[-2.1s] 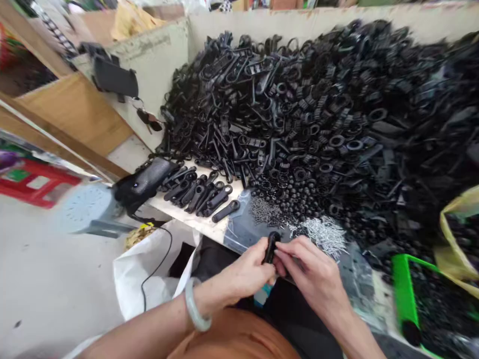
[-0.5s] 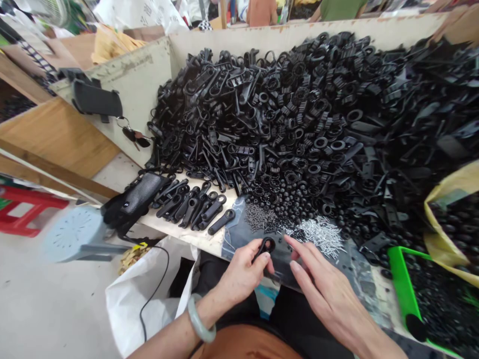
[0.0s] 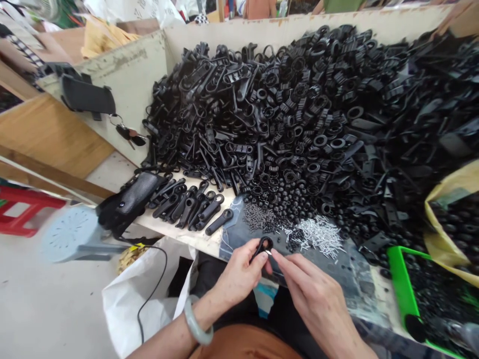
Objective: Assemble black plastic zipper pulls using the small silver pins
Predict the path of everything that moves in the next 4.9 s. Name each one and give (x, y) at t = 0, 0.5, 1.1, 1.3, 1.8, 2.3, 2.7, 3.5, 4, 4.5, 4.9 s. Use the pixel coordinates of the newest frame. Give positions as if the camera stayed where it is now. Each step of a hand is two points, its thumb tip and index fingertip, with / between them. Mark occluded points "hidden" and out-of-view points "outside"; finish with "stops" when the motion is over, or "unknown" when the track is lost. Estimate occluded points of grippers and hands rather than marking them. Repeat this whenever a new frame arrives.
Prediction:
black plastic zipper pull: (262, 250) (260, 253) (241, 236) (238, 230) (267, 241) (265, 247) (263, 247) (269, 252) (264, 251) (258, 253) (261, 248)
flat black plastic clip plate: hidden hidden hidden (371, 203) (360, 198) (271, 268) (268, 266) hidden hidden hidden hidden
left hand: (271, 251)/(272, 254) (267, 251)/(270, 254) (252, 243)/(249, 231) (251, 231)/(244, 224) (275, 241)/(275, 229) (266, 245)/(269, 230) (265, 247)/(269, 235) (270, 253)/(277, 245) (266, 257)/(273, 244) (261, 265)/(267, 251) (260, 257)/(253, 252)
right hand: (289, 267)/(270, 255) (289, 269)/(269, 255) (327, 253)/(311, 238) (381, 208)/(371, 202) (360, 208)/(351, 203) (272, 250)/(276, 242) (269, 248)/(272, 253) (271, 250)/(275, 241) (260, 253)/(254, 241) (252, 258)/(249, 243) (257, 252)/(254, 250)

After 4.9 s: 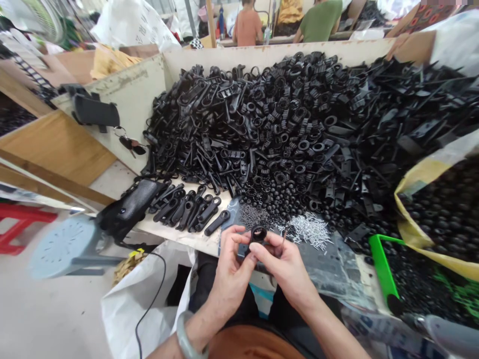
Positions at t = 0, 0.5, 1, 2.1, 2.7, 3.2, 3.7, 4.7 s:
black plastic zipper pull: (256, 240) (259, 264) (268, 244) hidden hidden hidden hidden hidden
black plastic zipper pull: hidden hidden hidden (255, 183) (252, 227) (252, 236) (264, 243) (268, 263)
small black plastic ring insert: hidden hidden hidden hidden hidden (278, 202) (270, 241) hidden
left hand: (255, 249)/(249, 245) (273, 278)/(282, 253) (265, 264)/(262, 238) (228, 211)/(232, 207) (262, 215)/(255, 211) (260, 226)/(261, 222) (269, 249)/(277, 240) (265, 271)/(275, 251)
right hand: (252, 243)/(249, 243) (258, 271)/(268, 287) (264, 241)/(259, 241) (260, 186)/(259, 193) (277, 219)/(271, 223) (276, 202)/(273, 202) (279, 240)/(270, 239) (274, 257)/(271, 247)

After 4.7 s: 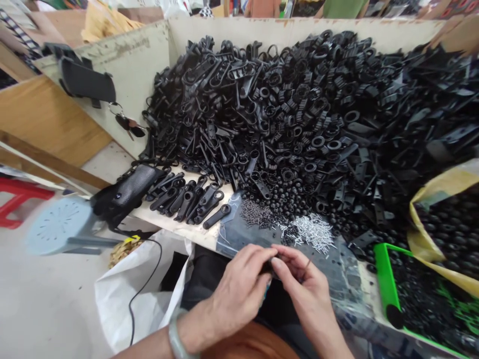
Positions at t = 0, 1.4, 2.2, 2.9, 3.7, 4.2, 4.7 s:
black plastic zipper pull: (269, 264) (240, 230) (240, 233) (246, 242) (252, 247) (259, 256) (258, 252)
small silver pin: hidden hidden hidden (265, 248) (271, 250) (279, 249) (263, 254)
left hand: (265, 272)/(277, 252) (244, 233)/(241, 238) (258, 232)/(252, 239) (269, 245)/(259, 252) (275, 249)/(265, 257) (278, 254)/(272, 258) (264, 282)/(270, 255)
right hand: (276, 259)/(273, 247) (284, 243)/(278, 239) (279, 235)/(275, 238) (271, 246)/(265, 252) (277, 254)/(271, 251) (283, 254)/(280, 251) (269, 254)/(266, 257)

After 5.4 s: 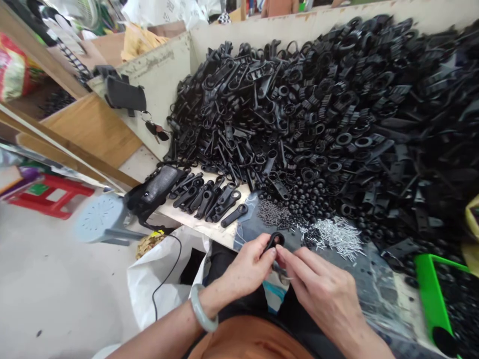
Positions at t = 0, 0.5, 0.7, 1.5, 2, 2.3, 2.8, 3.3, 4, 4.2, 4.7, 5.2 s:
black plastic zipper pull: (272, 245) (270, 242) (271, 242) (269, 244) (268, 245) (259, 236) (267, 233) (264, 235) (268, 238) (267, 238) (269, 237) (273, 240)
flat black plastic clip plate: hidden hidden hidden hidden hidden hidden (414, 213) (381, 210) (276, 265) (274, 263) (276, 262) hidden
left hand: (277, 249)/(277, 254) (280, 242)/(279, 247) (280, 243)/(279, 249) (279, 244)/(276, 251) (281, 249)/(276, 250) (274, 240)/(267, 234) (278, 230)/(271, 224) (275, 230)/(273, 223) (274, 240)/(275, 224) (277, 238)/(277, 226) (278, 240)/(280, 228) (277, 241)/(283, 234)
right hand: (290, 260)/(278, 250) (304, 260)/(288, 240) (302, 260)/(279, 244) (300, 261)/(277, 249) (288, 264)/(274, 255) (349, 263)/(329, 249) (412, 216)/(404, 205) (386, 216)/(375, 208) (275, 242)/(276, 239) (276, 242)/(275, 239) (277, 243)/(276, 241) (278, 244)/(287, 244)

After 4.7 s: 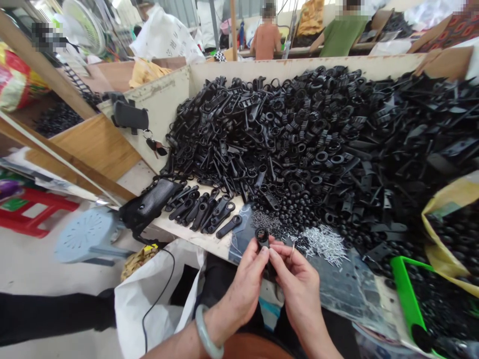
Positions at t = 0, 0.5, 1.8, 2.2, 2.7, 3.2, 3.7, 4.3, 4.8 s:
black plastic zipper pull: (263, 245) (266, 248) (251, 237) (244, 243) (190, 198) hidden hidden hidden hidden
black plastic zipper pull: hidden hidden hidden hidden hidden (276, 192) (256, 232) (271, 262) (275, 271)
small black plastic ring insert: hidden hidden hidden hidden hidden hidden (298, 184) (287, 246) (290, 263)
left hand: (271, 246)/(272, 236) (270, 248)/(275, 242) (256, 235)/(257, 224) (239, 237)/(231, 222) (195, 203)/(193, 185) (210, 203)/(210, 191) (266, 212)/(265, 211) (283, 243)/(288, 250) (288, 260)/(294, 269)
right hand: (270, 250)/(269, 249) (271, 251)/(279, 251) (266, 251)/(259, 250) (256, 253)/(251, 245) (263, 223)/(258, 218) (280, 201)/(276, 203) (293, 186)/(297, 183) (291, 248)/(282, 235) (298, 264)/(289, 254)

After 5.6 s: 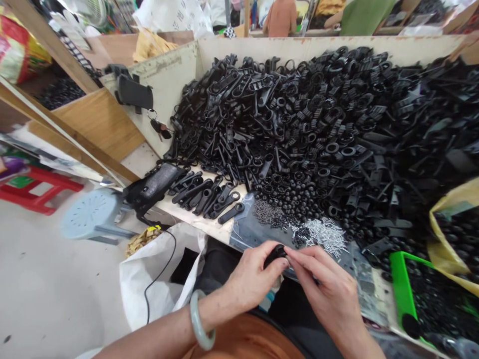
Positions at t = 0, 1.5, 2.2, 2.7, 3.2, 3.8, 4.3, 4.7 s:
black plastic zipper pull: (274, 255) (261, 254) (260, 222) (261, 221) (254, 227) (253, 233) (253, 232) (261, 234)
small silver pin: hidden hidden hidden (284, 226) (273, 232) (271, 238) (271, 235) (279, 236)
left hand: (287, 260)/(290, 260) (274, 264)/(269, 255) (258, 224)/(256, 225) (260, 224)/(257, 228) (275, 230)/(266, 235) (273, 236)/(265, 240) (273, 234)/(265, 238) (281, 235)/(266, 245)
right hand: (295, 259)/(282, 250) (267, 250)/(259, 239) (291, 231)/(288, 235) (285, 231)/(283, 238) (278, 230)/(273, 234) (275, 236)/(271, 238) (274, 236)/(274, 240) (283, 241)/(278, 236)

